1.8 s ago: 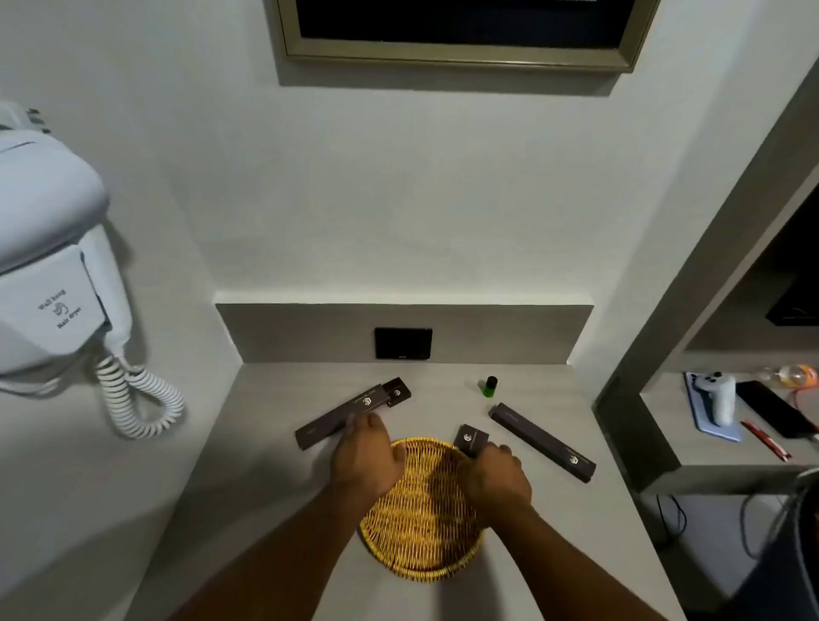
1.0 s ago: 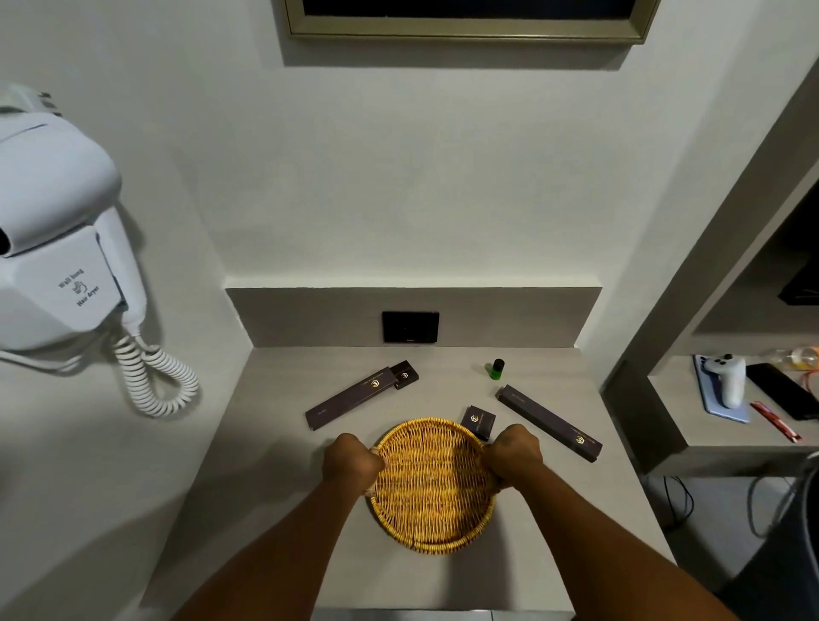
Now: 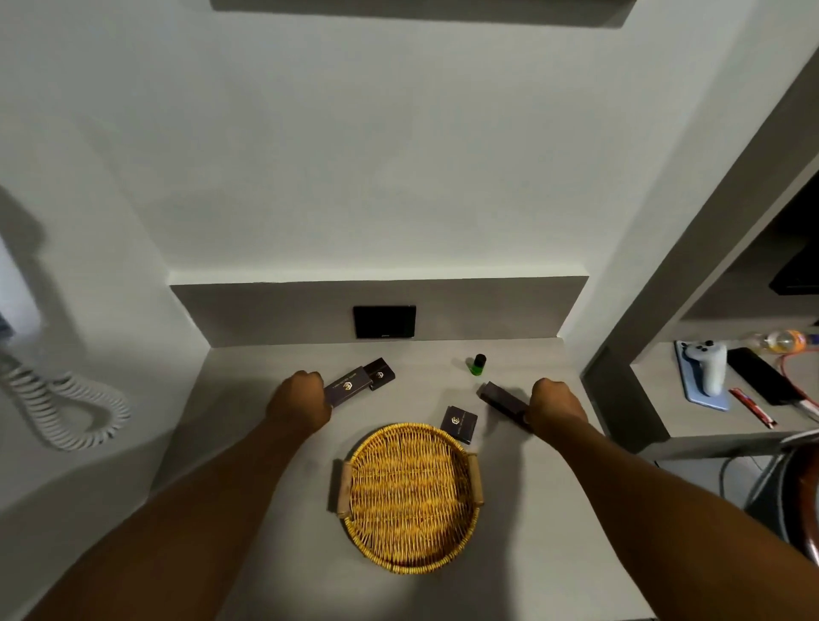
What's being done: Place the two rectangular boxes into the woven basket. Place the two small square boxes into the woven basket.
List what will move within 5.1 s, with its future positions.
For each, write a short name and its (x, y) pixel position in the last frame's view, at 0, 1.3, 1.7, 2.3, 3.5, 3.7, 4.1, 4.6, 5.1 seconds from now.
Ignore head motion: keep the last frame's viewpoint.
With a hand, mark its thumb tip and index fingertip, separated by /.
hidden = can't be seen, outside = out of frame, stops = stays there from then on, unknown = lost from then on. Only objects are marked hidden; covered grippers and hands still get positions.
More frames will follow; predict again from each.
long dark rectangular box: (328, 396) (313, 402) (374, 425) (383, 467) (381, 477) (380, 478) (379, 480) (377, 472) (377, 472)
long dark rectangular box: (525, 415) (513, 416) (443, 439) (439, 469) (446, 468) (446, 469) (446, 470) (444, 463) (444, 463)
left hand: (328, 405)/(315, 395) (333, 394)/(314, 385) (394, 415)/(375, 401) (384, 450)/(380, 440) (374, 452)/(374, 442) (376, 457)/(376, 444) (388, 453)/(372, 435) (376, 376)/(358, 355) (386, 379)/(377, 363)
right hand: (522, 414)/(534, 407) (493, 415)/(512, 396) (427, 432)/(438, 416) (435, 447)/(435, 441) (439, 443)/(444, 432) (440, 444)/(445, 432) (433, 439)/(440, 426) (479, 417)/(478, 406) (460, 431)/(462, 420)

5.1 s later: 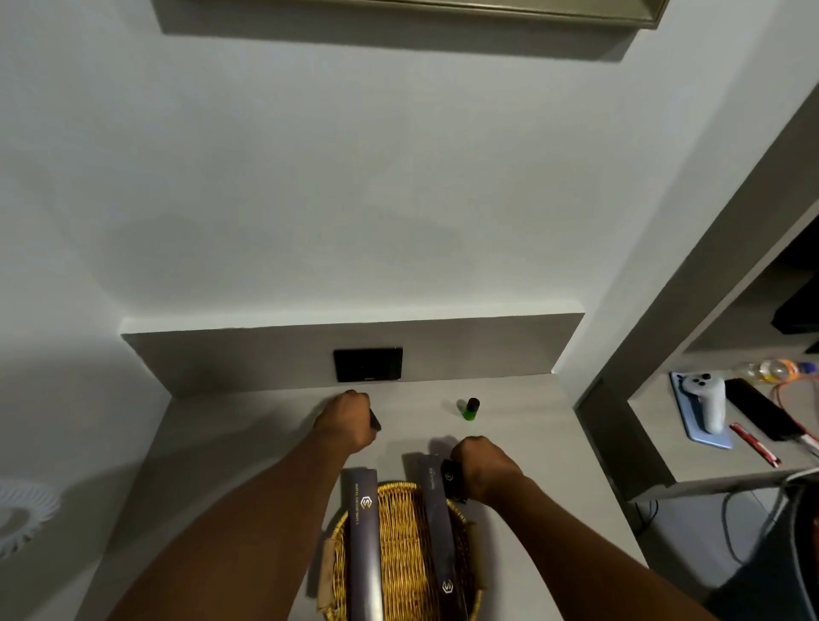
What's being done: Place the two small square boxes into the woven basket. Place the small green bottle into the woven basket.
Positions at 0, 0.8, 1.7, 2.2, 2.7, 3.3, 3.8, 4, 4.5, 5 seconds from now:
small dark square box: (372, 420) (376, 433) hidden hidden hidden hidden (418, 617) stops
small dark square box: (454, 479) (471, 444) (396, 536) (400, 545) stops
small green bottle with black cap: (471, 408) (471, 408) (471, 408) (471, 408) (471, 408) (471, 408) (471, 412) (468, 408) (466, 415) (392, 490)
left hand: (372, 432)/(362, 413) (371, 459)/(372, 432) outside/(418, 601) outside/(416, 611) outside/(413, 609) outside/(421, 591) (298, 525)/(294, 488) (301, 541)/(297, 495) (308, 535)/(303, 501) (306, 535)/(298, 494)
right hand: (455, 490)/(457, 476) (469, 466)/(475, 437) (409, 557)/(392, 510) (406, 552)/(395, 527) (405, 536)/(395, 524) (396, 537)/(404, 517) (483, 422)/(473, 417) (477, 410)/(473, 408) (473, 411)/(472, 413) (402, 486)/(398, 493)

